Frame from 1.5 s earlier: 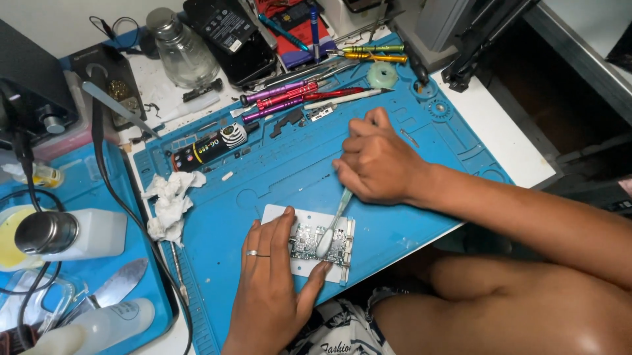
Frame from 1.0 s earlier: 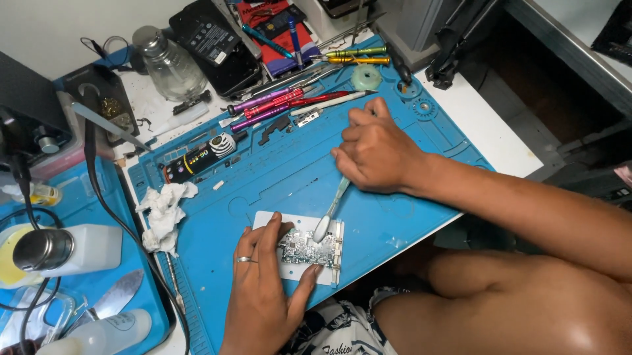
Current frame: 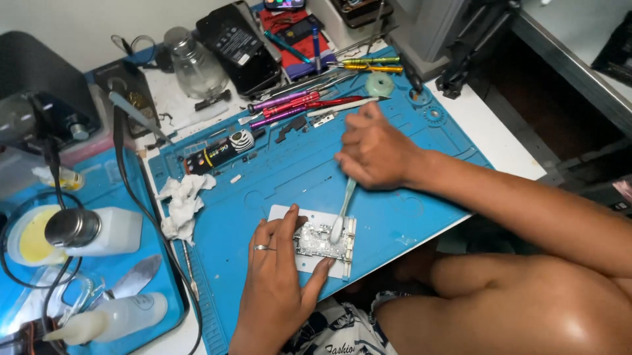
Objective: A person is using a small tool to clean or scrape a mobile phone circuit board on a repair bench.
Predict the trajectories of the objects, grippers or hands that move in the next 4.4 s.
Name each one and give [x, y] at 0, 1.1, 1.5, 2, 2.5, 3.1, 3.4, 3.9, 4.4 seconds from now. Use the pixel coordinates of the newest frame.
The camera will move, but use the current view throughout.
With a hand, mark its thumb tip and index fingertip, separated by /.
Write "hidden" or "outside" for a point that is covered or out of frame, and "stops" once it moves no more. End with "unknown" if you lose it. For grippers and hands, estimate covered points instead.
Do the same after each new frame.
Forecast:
pale green toothbrush: [349, 194] [325, 189] [322, 192] [324, 200] [335, 200] [348, 207] [351, 197] [350, 202] [352, 184]
right hand: [339, 160]/[361, 166] [314, 152]/[343, 159] [314, 154]/[339, 167] [316, 163]/[338, 176] [328, 163]/[349, 174] [338, 171]/[359, 177] [342, 163]/[365, 171] [340, 167]/[365, 174] [342, 154]/[367, 163]

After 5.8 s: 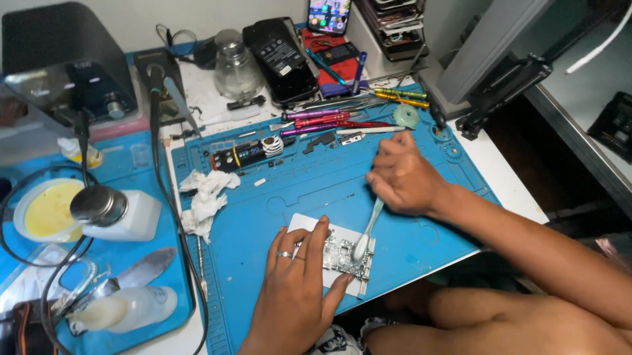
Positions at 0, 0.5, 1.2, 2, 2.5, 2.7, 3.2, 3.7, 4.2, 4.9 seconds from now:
pale green toothbrush: [377, 208] [379, 203] [377, 208] [369, 219] [349, 212] [343, 210] [344, 216] [351, 199] [343, 224] [339, 219]
right hand: [371, 177]/[393, 191] [372, 169]/[391, 183] [370, 173]/[390, 183] [362, 184]/[381, 200] [340, 180]/[359, 188] [336, 179]/[355, 191] [338, 182]/[358, 197] [344, 164]/[369, 175] [338, 189]/[361, 201] [331, 188]/[350, 195]

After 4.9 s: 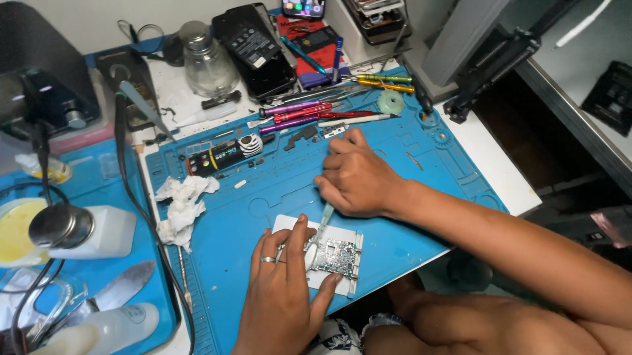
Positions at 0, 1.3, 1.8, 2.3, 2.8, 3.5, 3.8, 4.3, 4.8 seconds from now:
pale green toothbrush: [326, 215] [333, 208] [341, 207] [337, 213] [333, 213] [353, 187] [364, 211] [358, 197] [355, 229]
left hand: [340, 275]/[306, 217] [337, 274]/[299, 219] [338, 274]/[303, 220] [338, 275]/[301, 220] [339, 275]/[304, 220] [340, 275]/[310, 221] [338, 275]/[313, 224] [338, 275]/[319, 225] [332, 283]/[320, 226]
right hand: [315, 183]/[336, 189] [329, 171]/[349, 186] [339, 171]/[356, 187] [331, 179]/[351, 192] [327, 178]/[344, 188] [357, 147]/[372, 174] [357, 171]/[380, 190] [357, 162]/[379, 181] [345, 195]/[368, 203]

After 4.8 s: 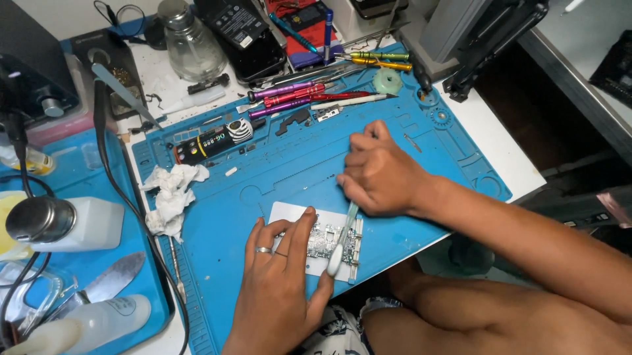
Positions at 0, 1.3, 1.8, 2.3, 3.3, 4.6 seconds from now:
pale green toothbrush: [351, 215] [358, 204] [362, 187] [352, 213] [355, 201] [357, 197]
right hand: [340, 180]/[364, 188] [350, 170]/[373, 183] [359, 154]/[382, 165] [348, 178]/[371, 188] [341, 178]/[373, 170] [346, 173]/[375, 170]

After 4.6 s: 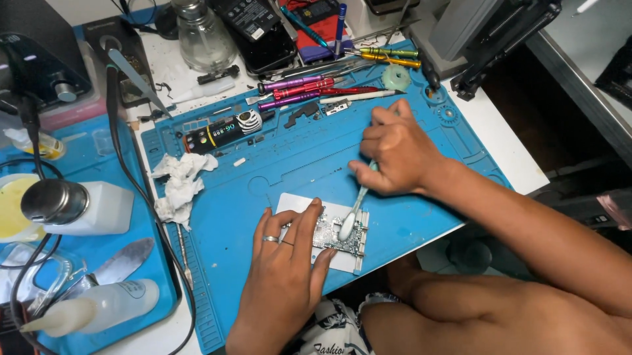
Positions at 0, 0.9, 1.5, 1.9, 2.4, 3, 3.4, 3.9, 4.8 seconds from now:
pale green toothbrush: [363, 191] [350, 189] [340, 182] [333, 201] [337, 193] [335, 194] [342, 187] [330, 208] [339, 203]
left hand: [336, 252]/[320, 204] [334, 252]/[314, 201] [335, 251]/[314, 201] [335, 251]/[314, 201] [336, 250]/[314, 199] [334, 251]/[313, 202] [335, 251]/[298, 196] [335, 253]/[300, 198] [332, 256]/[304, 204]
right hand: [353, 167]/[381, 166] [339, 163]/[365, 165] [331, 153]/[359, 160] [316, 181]/[346, 167] [321, 172]/[356, 163] [321, 176]/[353, 168] [330, 166]/[358, 162] [315, 188]/[343, 176] [321, 187]/[348, 174]

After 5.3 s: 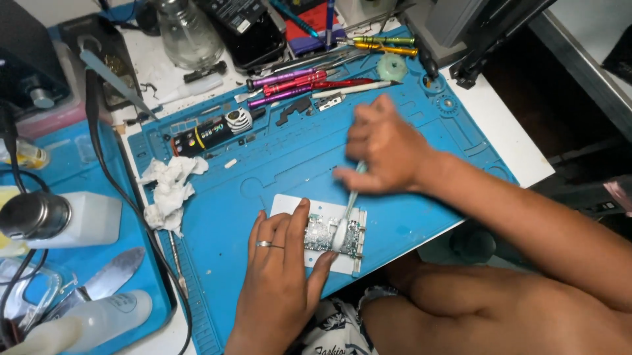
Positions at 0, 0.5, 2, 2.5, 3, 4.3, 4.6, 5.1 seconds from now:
pale green toothbrush: [354, 195] [368, 187] [344, 213] [339, 182] [327, 194] [328, 200] [322, 209] [336, 176]
left hand: [334, 254]/[307, 203] [333, 254]/[318, 214] [326, 258]/[312, 214] [330, 256]/[308, 210] stops
right hand: [338, 170]/[364, 170] [354, 161]/[381, 160] [325, 194]/[358, 181] [326, 157]/[361, 162] [312, 167]/[344, 169] [311, 181]/[342, 175] [304, 190]/[336, 175] [323, 153]/[356, 149]

